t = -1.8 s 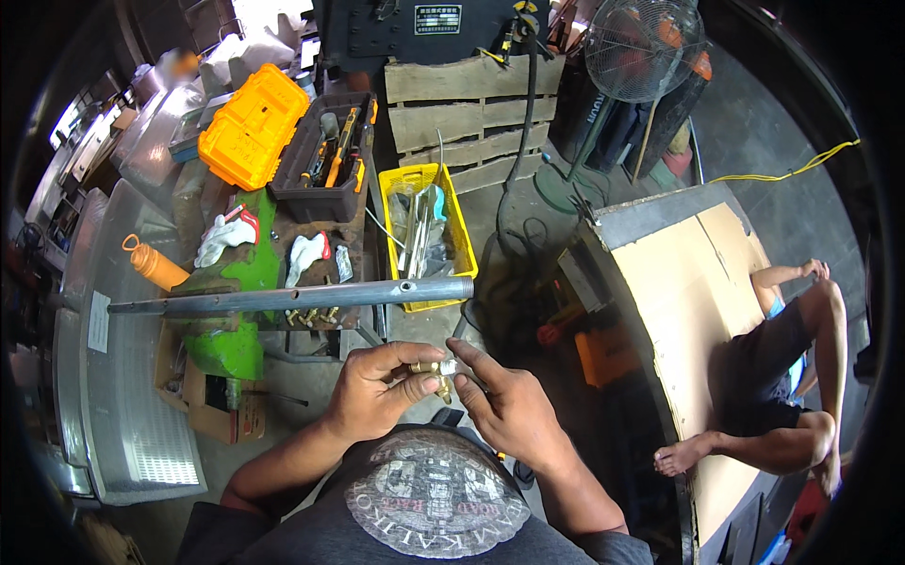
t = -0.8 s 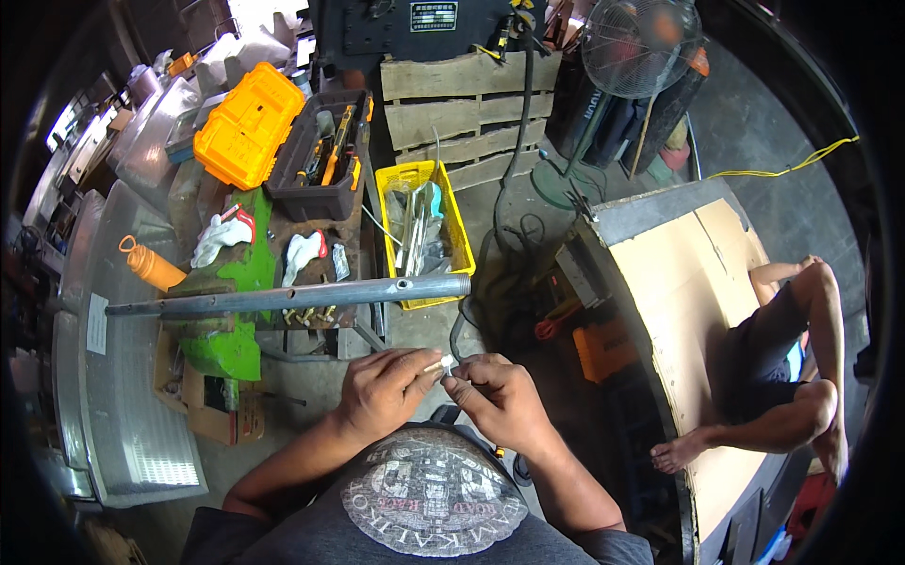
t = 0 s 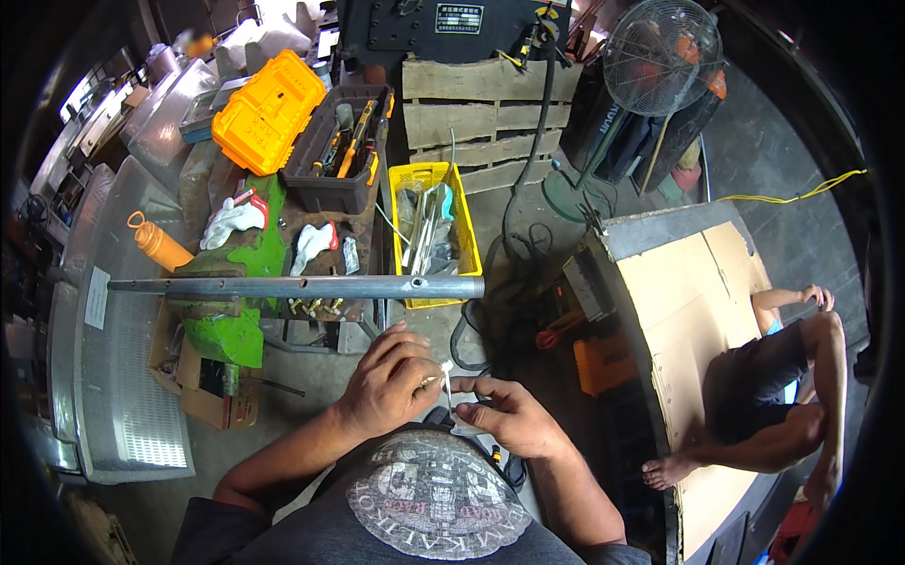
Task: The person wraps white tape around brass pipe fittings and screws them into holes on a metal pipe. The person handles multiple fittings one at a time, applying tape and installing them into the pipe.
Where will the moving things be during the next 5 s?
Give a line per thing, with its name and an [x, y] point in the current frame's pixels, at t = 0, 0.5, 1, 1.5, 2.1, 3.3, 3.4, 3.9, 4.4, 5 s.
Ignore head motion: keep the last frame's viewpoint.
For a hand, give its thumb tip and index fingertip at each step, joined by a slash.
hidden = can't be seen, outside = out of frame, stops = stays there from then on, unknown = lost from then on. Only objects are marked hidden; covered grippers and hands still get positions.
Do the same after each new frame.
brass valve fitting: [433, 377] [425, 364] [404, 386] [353, 399] [302, 409] [309, 408] [313, 409] [347, 381] [397, 300] [401, 290]
roll of white thread tape: hidden [463, 417] [440, 421] [365, 425] hidden hidden hidden hidden hidden hidden
left hand: [437, 379]/[432, 372] [435, 373]/[423, 358] [408, 390]/[406, 373] [340, 398]/[335, 389] [289, 403]/[283, 391] [257, 412]/[252, 397] [260, 413]/[261, 399] [331, 392]/[336, 375] [402, 308]/[388, 290] [411, 299]/[394, 298]
right hand: [457, 407]/[445, 393] [457, 405]/[443, 398] [423, 392]/[416, 397] [344, 395]/[344, 406] [289, 403]/[296, 387] [276, 423]/[281, 405] [282, 425]/[286, 407] [339, 403]/[341, 391] [453, 357]/[451, 345] [470, 349]/[465, 340]

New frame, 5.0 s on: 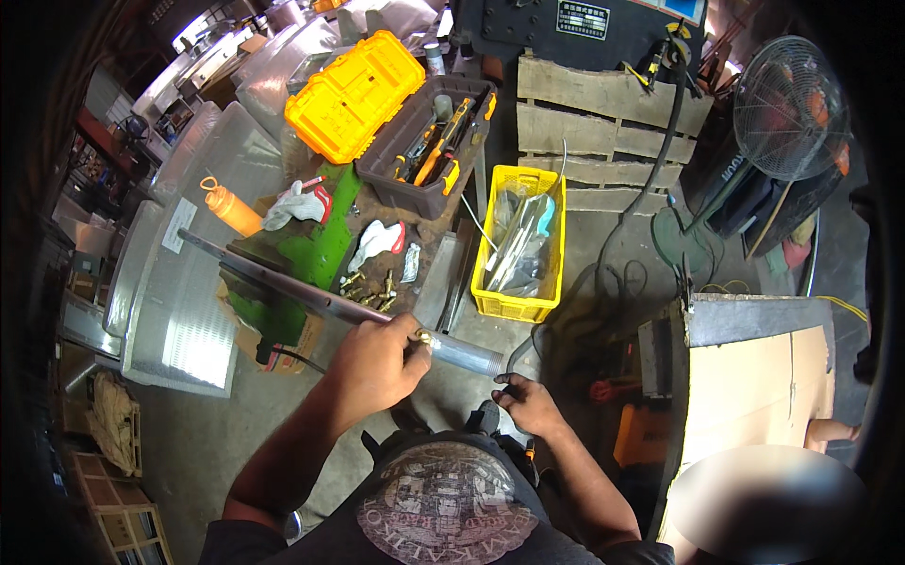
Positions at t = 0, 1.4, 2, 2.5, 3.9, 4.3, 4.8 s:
roll of white thread tape: hidden hidden hidden hidden [477, 435] [453, 435] [412, 434]
left hand: [426, 352]/[411, 344] [424, 351]/[414, 337] [427, 344]/[412, 342] [424, 349]/[412, 345] [401, 308]/[395, 301] [412, 307]/[405, 304] [379, 336]/[385, 334]
right hand: [497, 396]/[498, 384] [499, 400]/[502, 387] [501, 398]/[505, 386] [499, 397]/[503, 386] [480, 413]/[475, 408] [449, 451]/[447, 435] [413, 413]/[426, 388]

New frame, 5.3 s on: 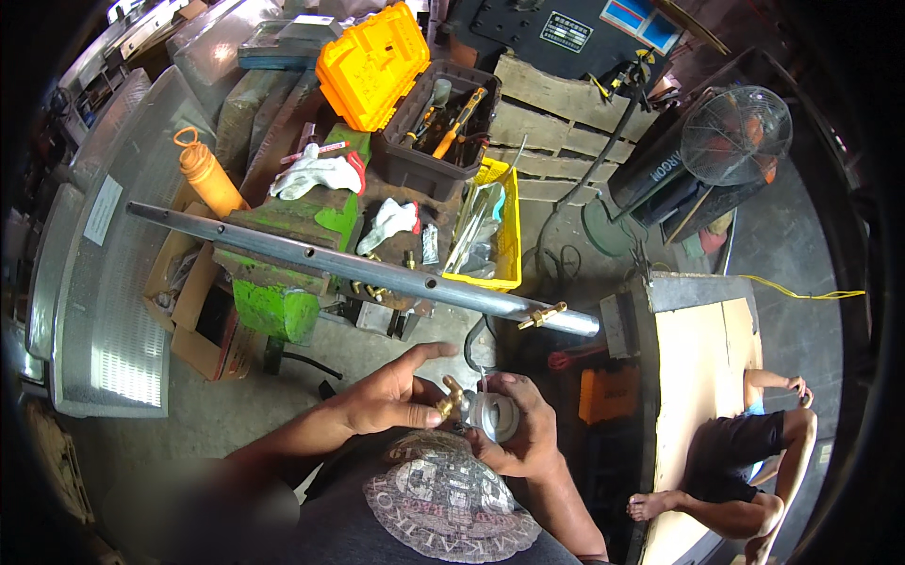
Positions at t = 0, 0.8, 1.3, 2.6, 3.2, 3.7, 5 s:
brass valve fitting: [452, 400] [460, 438] [465, 436] [464, 443] [479, 442] [473, 409] [471, 411]
roll of white thread tape: [493, 415] [503, 434] [509, 439] [516, 442] [506, 437] [498, 434] hidden
left hand: [439, 413]/[457, 370] [459, 434]/[491, 388] [462, 431]/[489, 395] [470, 445]/[488, 415] [470, 455]/[488, 418] [470, 430]/[473, 388] [468, 416]/[473, 393]
right hand: [473, 431]/[497, 377] [481, 447]/[499, 404] [486, 444]/[510, 411] [479, 447]/[482, 426] [479, 451]/[491, 428] [475, 434]/[485, 411] [473, 416]/[483, 397]

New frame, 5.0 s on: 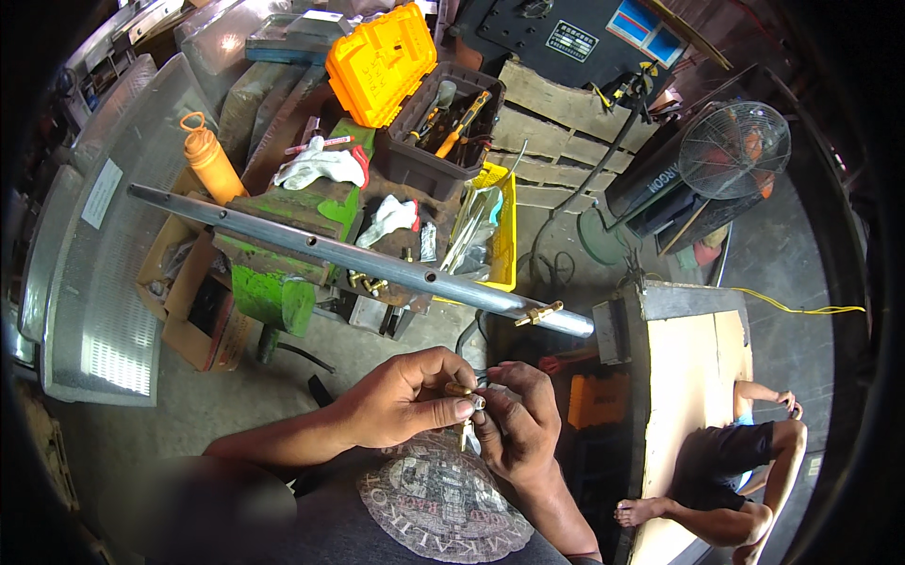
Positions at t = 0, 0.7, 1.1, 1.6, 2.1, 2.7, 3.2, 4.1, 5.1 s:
brass valve fitting: [467, 405] [461, 389] [461, 384] [464, 379] [479, 373] [463, 391] [448, 370] [468, 407] [452, 383]
left hand: [465, 410]/[470, 387] [458, 387]/[464, 356] [462, 397]/[467, 367] [459, 416]/[478, 404] [458, 420]/[475, 412] [469, 412]/[474, 378] [452, 383]/[451, 358] [452, 413]/[464, 386] [454, 393]/[448, 372]
right hand: [468, 410]/[480, 392] [464, 419]/[471, 396] [479, 420]/[475, 405] [482, 396]/[473, 400] [487, 397]/[483, 393] [470, 408]/[480, 390] [475, 408]/[474, 387] [458, 432]/[469, 411] [463, 414]/[463, 391]

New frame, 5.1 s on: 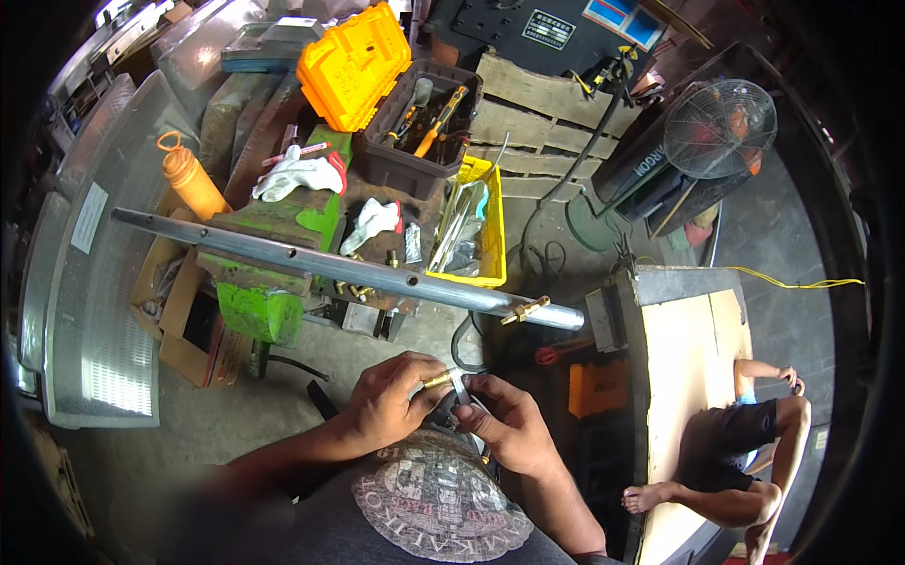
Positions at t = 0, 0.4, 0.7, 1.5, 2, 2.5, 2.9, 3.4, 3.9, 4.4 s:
brass valve fitting: [441, 380] [459, 372] [461, 367] [449, 388] [444, 385] [453, 391] [447, 384] stops
left hand: [444, 390]/[437, 369] [448, 380]/[460, 361] [454, 393]/[459, 364] [448, 409]/[459, 380] [449, 410]/[452, 378] [454, 396]/[452, 374] [464, 399]/[448, 375] [464, 388]/[450, 372] [468, 388]/[452, 372] [462, 394]/[460, 349]
right hand: [455, 411]/[454, 387] [472, 394]/[460, 380] [472, 396]/[461, 382] [475, 418]/[481, 400] [475, 415]/[481, 403] [467, 415]/[477, 402] [469, 401]/[473, 391] stops

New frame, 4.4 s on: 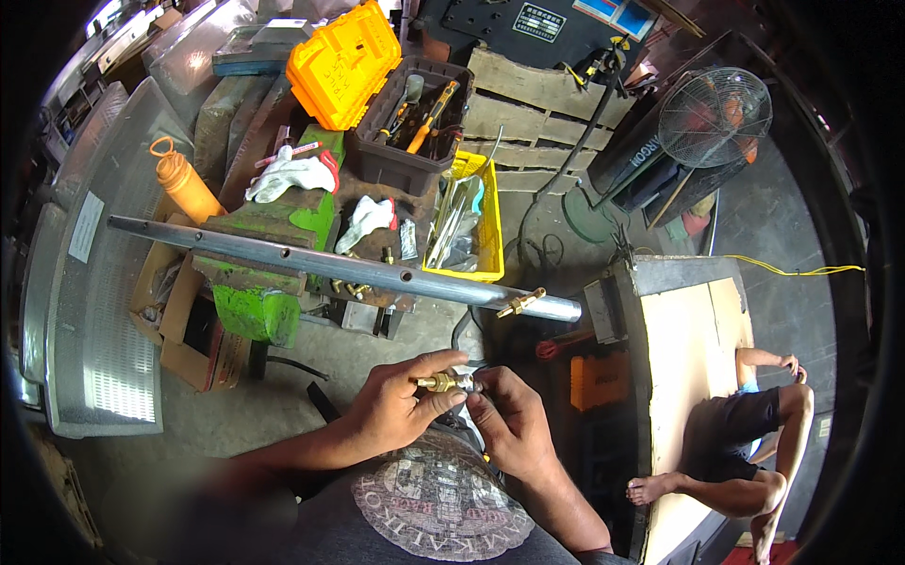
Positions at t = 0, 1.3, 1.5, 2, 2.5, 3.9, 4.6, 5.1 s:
brass valve fitting: [445, 383] [466, 403] [459, 407] [450, 402] [450, 395] [447, 377] [435, 371] [386, 365]
left hand: [459, 395]/[457, 350] [463, 425]/[463, 377] [464, 429]/[462, 391] [461, 411]/[452, 388] [453, 399]/[451, 388] [458, 398]/[460, 368] [452, 383]/[455, 369] [393, 366]/[392, 358]
right hand: [467, 400]/[470, 393] [471, 415]/[480, 399] [466, 421]/[477, 400] [471, 421]/[478, 403] [474, 421]/[470, 418] [461, 392]/[468, 386] [464, 385]/[466, 374] [420, 395]/[419, 391]

